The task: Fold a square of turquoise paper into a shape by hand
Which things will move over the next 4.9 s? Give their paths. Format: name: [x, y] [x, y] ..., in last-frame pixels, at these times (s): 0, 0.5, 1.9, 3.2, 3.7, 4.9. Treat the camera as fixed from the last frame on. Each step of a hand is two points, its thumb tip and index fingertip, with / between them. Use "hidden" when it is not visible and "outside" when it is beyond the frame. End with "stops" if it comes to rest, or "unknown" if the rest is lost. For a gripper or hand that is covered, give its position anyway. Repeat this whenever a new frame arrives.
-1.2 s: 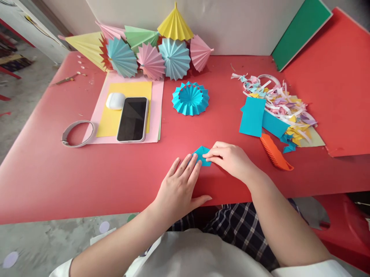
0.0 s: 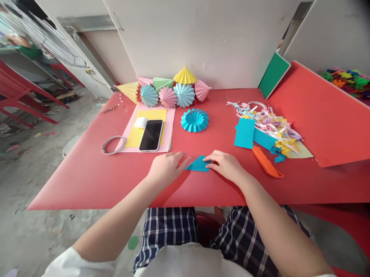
folded turquoise paper: [199, 164] [207, 153] [218, 145] [216, 145] [213, 146] [211, 143]
left hand: [190, 158]/[187, 160] [206, 143]/[205, 146] [211, 156]/[212, 139] [214, 153]/[209, 131] [211, 147]/[209, 131] [212, 149]/[212, 142]
right hand: [208, 165]/[204, 162] [215, 154]/[214, 155] [222, 143]/[227, 130] [219, 144]/[227, 142] [217, 146]/[217, 140] [221, 145]/[217, 145]

